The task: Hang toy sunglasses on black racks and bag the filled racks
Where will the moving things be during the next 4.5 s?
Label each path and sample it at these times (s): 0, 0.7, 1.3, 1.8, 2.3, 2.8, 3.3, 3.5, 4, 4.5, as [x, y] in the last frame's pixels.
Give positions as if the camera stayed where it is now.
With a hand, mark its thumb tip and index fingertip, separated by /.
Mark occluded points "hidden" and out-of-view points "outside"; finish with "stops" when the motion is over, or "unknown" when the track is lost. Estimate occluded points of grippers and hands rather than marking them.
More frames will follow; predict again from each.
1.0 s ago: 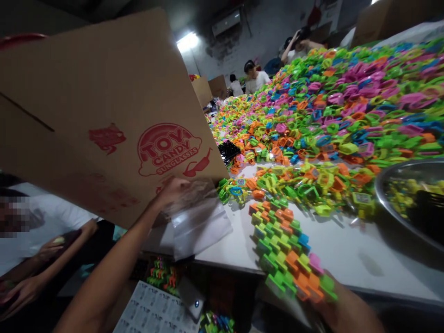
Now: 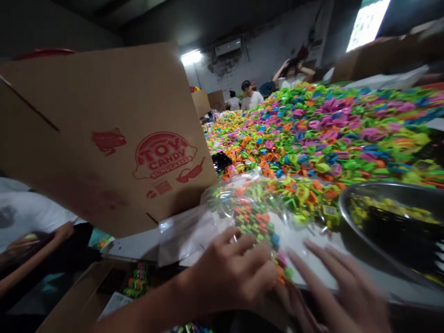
clear plastic bag: [246, 217] [267, 237] [253, 197] [251, 195] [245, 242] [248, 238] [246, 237] [248, 236] [254, 241] [255, 244]
rack filled with colorful toys: [258, 236] [258, 236] [258, 236] [262, 248] [257, 294] [258, 310] [260, 318] [261, 319] [261, 322] [267, 332]
left hand: [271, 269]/[266, 272] [240, 261]/[246, 264] [224, 208]/[228, 220] [234, 208]/[244, 218] unknown
right hand: [300, 290]/[293, 261] [305, 286]/[292, 270] [288, 205]/[287, 203] [268, 209]/[271, 208] [277, 252]/[272, 256] [280, 248]/[274, 254] [267, 259]/[270, 272] [271, 258]/[275, 273] [279, 266]/[283, 284] [291, 295]/[293, 314]

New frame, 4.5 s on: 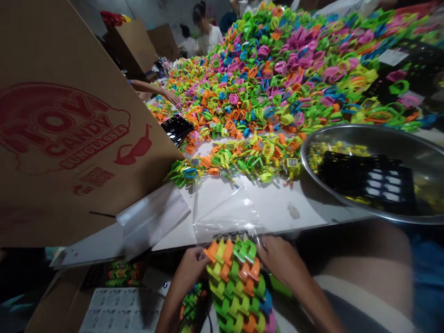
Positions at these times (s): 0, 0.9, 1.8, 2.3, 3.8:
clear plastic bag: [225, 211] [225, 211] [227, 228] [225, 220] [228, 224]
left hand: [214, 257]/[207, 264] [201, 242]/[206, 242] [200, 300]/[207, 296] [209, 257]/[222, 242] [207, 266]/[213, 267]
right hand: [259, 244]/[261, 258] [250, 230]/[250, 235] [280, 298]/[267, 289] [247, 238]/[232, 230] [257, 252]/[255, 257]

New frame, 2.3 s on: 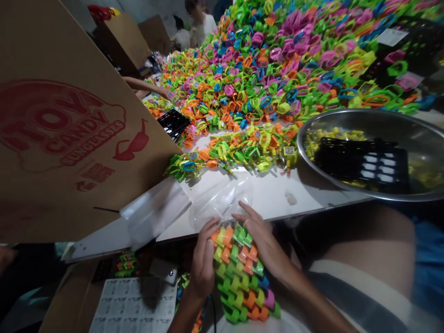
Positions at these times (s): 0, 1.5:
left hand: [209, 242]/[221, 228] [209, 252]/[214, 252]
right hand: [245, 223]/[231, 217] [256, 237]/[254, 242]

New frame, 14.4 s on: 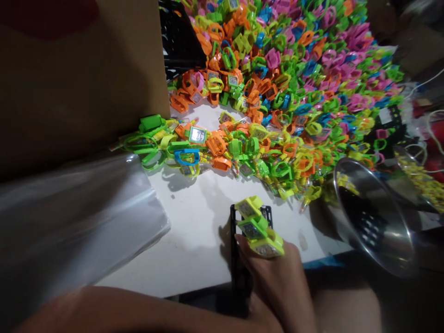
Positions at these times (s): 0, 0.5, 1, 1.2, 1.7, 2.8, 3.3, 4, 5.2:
black perforated rack: [250, 242] [251, 248] [247, 243] [247, 240] hidden [273, 240] [273, 251] [276, 249] [288, 231]
yellow toy sunglasses: [248, 206] [249, 205] [240, 202] [240, 192] hidden hidden hidden hidden hidden
green toy sunglasses: [253, 227] [254, 225] [243, 221] [243, 208] hidden hidden hidden hidden hidden
yellow toy sunglasses: [267, 246] [258, 247] [247, 242] [246, 227] hidden hidden hidden hidden hidden
yellow toy sunglasses: hidden hidden hidden [309, 197] hidden [249, 246] [261, 250] [265, 247] [280, 242]
green toy sunglasses: hidden hidden hidden hidden hidden hidden hidden [308, 215] [273, 267]
yellow toy sunglasses: hidden hidden hidden hidden hidden hidden hidden [304, 233] [322, 236]
right hand: [242, 236]/[249, 252] [240, 238]/[239, 250] [269, 238]/[263, 234] [305, 200]/[306, 204] unknown

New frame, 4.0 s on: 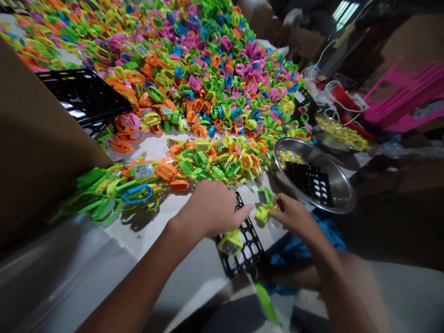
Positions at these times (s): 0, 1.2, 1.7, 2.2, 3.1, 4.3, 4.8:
black perforated rack: [239, 240] [242, 220] [247, 229] [243, 219] [245, 219] [244, 231] [249, 244]
yellow toy sunglasses: [230, 243] [239, 233] [240, 235] hidden hidden [230, 245] [235, 248]
green toy sunglasses: [266, 197] [249, 257] [250, 256] [250, 246] [249, 249] [242, 262] [247, 267]
yellow toy sunglasses: [262, 215] [266, 213] [261, 212] [275, 264] [260, 270] [265, 285] [269, 285]
yellow toy sunglasses: hidden hidden hidden hidden hidden [272, 197] [237, 200]
left hand: [249, 205]/[222, 210] [235, 248]/[232, 237] [232, 253]/[237, 232] [245, 258]/[237, 245] [240, 252]/[235, 247] [207, 218]/[214, 213] [205, 216]/[212, 221]
right hand: [270, 211]/[274, 209] [241, 261]/[238, 262] [271, 210]/[264, 204] [249, 268]/[257, 266] [250, 276]/[249, 274] [257, 200]/[252, 199] [224, 207]/[225, 210]

